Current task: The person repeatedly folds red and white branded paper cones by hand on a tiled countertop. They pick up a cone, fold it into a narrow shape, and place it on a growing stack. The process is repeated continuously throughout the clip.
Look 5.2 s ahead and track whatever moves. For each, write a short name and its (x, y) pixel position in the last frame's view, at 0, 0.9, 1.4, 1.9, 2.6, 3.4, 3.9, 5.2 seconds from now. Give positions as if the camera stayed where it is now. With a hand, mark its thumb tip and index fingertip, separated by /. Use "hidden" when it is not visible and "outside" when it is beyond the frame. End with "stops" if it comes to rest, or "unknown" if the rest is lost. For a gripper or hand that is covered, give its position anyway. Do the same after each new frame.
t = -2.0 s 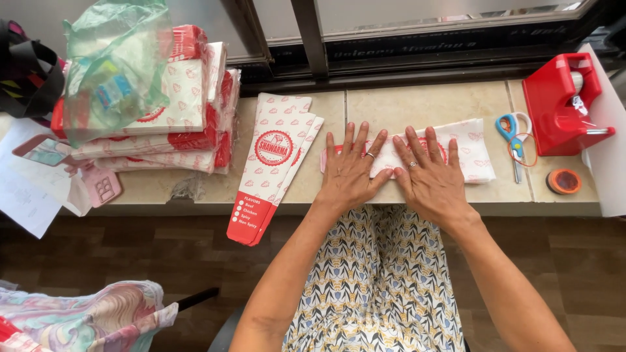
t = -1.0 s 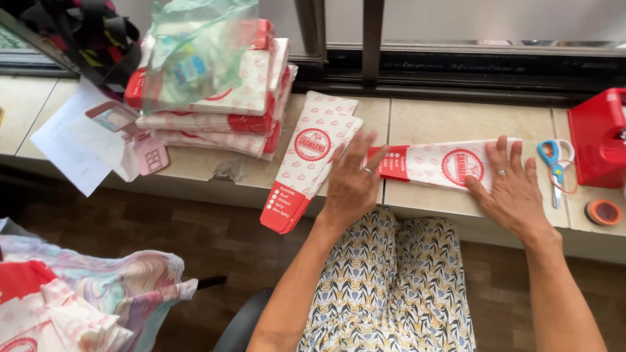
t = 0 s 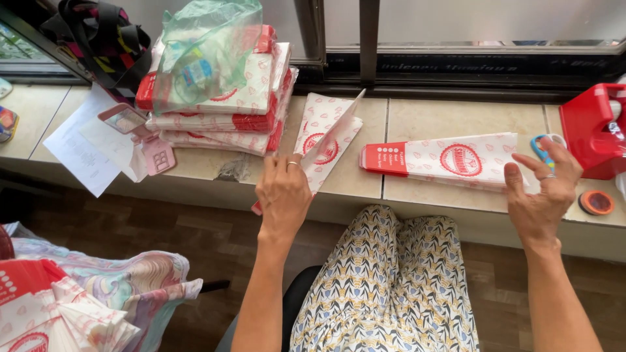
stack of red and white paper cones: (445, 160) (445, 160) (445, 160) (445, 160) (445, 160) (440, 163) (443, 167) (491, 107)
bunch of nested paper cones: (315, 152) (406, 198) (393, 207) (316, 187) (359, 203) (313, 159) stops
red and white paper cone: hidden hidden (448, 185) (448, 161) hidden hidden hidden hidden
red and white paper cone: hidden hidden hidden hidden (467, 173) (442, 160) hidden hidden
left hand: (294, 168)/(299, 164) (371, 233)/(365, 190) (352, 244)/(349, 196) (296, 233)/(282, 193) (326, 241)/(319, 198) (326, 179)/(290, 146) (380, 190)/(372, 173) (440, 143)/(438, 112)
right hand: (508, 163)/(517, 153) (474, 181)/(467, 174) (486, 186)/(480, 170) (541, 154)/(541, 150) (504, 168)/(509, 157) (465, 160)/(447, 138) (467, 174)/(458, 152) (432, 152)/(466, 118)

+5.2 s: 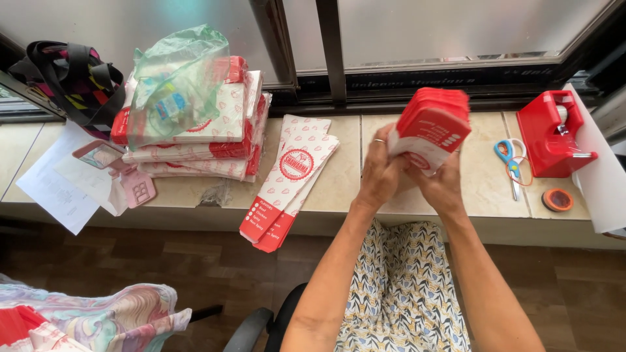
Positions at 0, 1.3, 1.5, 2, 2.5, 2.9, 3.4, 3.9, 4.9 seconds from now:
stack of red and white paper cones: (428, 132) (376, 253) (375, 253) (379, 253) (380, 252) (382, 252) (386, 254) stops
left hand: (408, 155)/(403, 126) (375, 264)/(388, 238) (376, 266)/(391, 251) (376, 267)/(393, 253) (376, 266)/(396, 247) (376, 268)/(394, 247) (375, 270)/(389, 250) stops
right hand: (402, 163)/(428, 130) (417, 269)/(415, 244) (421, 273)/(420, 247) (418, 280)/(421, 250) (419, 282)/(419, 259) (416, 284)/(418, 259) (421, 282)/(422, 258) (417, 286)/(419, 265) (418, 287)/(419, 270)

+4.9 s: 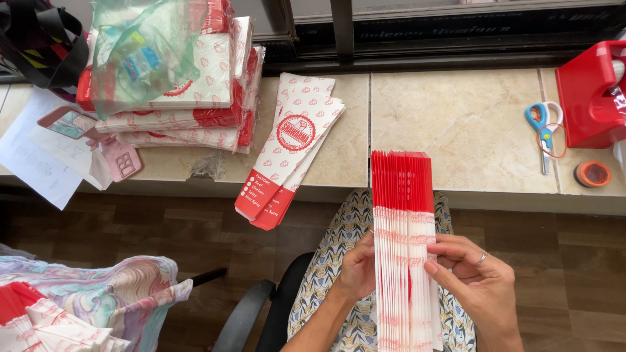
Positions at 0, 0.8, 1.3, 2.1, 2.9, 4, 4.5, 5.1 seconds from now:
right hand: (428, 268)/(430, 250) (436, 267)/(432, 255) (435, 268)/(431, 257) (429, 267)/(427, 256) (430, 266)/(430, 253) (422, 272)/(426, 257) (420, 272)/(424, 259) (424, 270)/(420, 259)

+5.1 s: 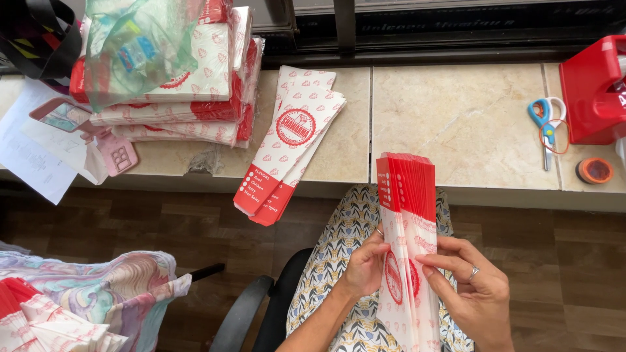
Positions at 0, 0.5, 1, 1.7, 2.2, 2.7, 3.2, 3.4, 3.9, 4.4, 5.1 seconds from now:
stack of red and white paper cones: (409, 249) (410, 249) (401, 225) (450, 141) (456, 127) (448, 125) (438, 138) (451, 150) stops
bunch of nested paper cones: (290, 144) (290, 144) (290, 144) (290, 144) (290, 144) (290, 144) (290, 144) (288, 143) (340, 147) (392, 194) (331, 187)
left hand: (389, 244)/(403, 219) (391, 245)/(402, 220) (395, 234)/(387, 209) (393, 176)/(413, 106) (412, 160)/(412, 101) (414, 151)/(412, 113) (308, 151)/(283, 126) (299, 167)/(261, 139) (317, 184)/(291, 138) (354, 225)/(347, 174) (304, 222)/(280, 170)
right hand: (426, 267)/(422, 257) (416, 271)/(422, 259) (426, 243)/(432, 221) (441, 155)/(419, 104) (443, 165)/(437, 97) (444, 153)/(452, 110) (452, 154)/(468, 101) (459, 151)/(471, 95) (479, 125)/(470, 108) (450, 172)/(455, 159) (510, 144)/(513, 127)

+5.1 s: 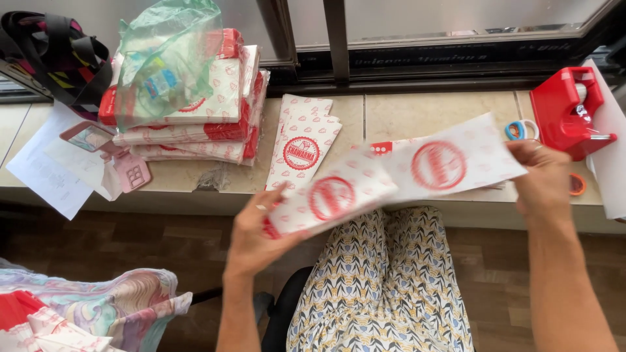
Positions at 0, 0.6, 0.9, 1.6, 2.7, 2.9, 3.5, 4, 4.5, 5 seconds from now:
stack of red and white paper cones: (401, 147) (401, 147) (401, 147) (401, 147) (401, 147) (401, 147) (401, 147) (401, 147) (464, 151) (456, 153)
bunch of nested paper cones: (331, 198) (370, 207) (382, 209) (308, 202) (312, 201) (378, 208) (304, 192) (422, 131) (437, 145) hidden
red and white paper cone: (440, 164) (430, 150) (430, 150) hidden hidden hidden hidden hidden hidden hidden
red and white paper cone: hidden hidden hidden hidden hidden hidden (456, 150) (456, 162) hidden hidden
left hand: (306, 234)/(285, 186) (331, 236)/(320, 189) (349, 242)/(336, 188) (279, 241)/(256, 194) (282, 242)/(261, 192) (336, 240)/(325, 189) (276, 236)/(253, 185) (378, 170)/(379, 120) (402, 200)/(412, 123) (388, 177)/(409, 123)
right hand: (494, 163)/(495, 148) (443, 182)/(445, 170) (449, 188)/(444, 174) (508, 144)/(507, 142) (524, 147)/(527, 141) (448, 185)/(448, 174) (517, 149)/(525, 138) (521, 146)/(517, 147) (463, 194)/(457, 122) (459, 186)/(435, 125)

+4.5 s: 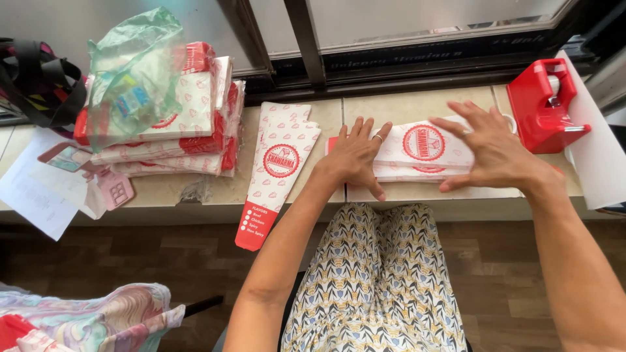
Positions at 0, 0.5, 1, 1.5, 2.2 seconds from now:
stack of red and white paper cones: (411, 156) (410, 157) (405, 153) (404, 164) (392, 166)
left hand: (384, 200)/(389, 123) (369, 178)/(386, 123) (394, 165)/(390, 139) (385, 168)/(376, 127) (388, 166)/(345, 124)
right hand: (443, 191)/(431, 119) (440, 183)/(412, 123) (401, 166)/(399, 139) (424, 162)/(417, 127) (431, 155)/(425, 145)

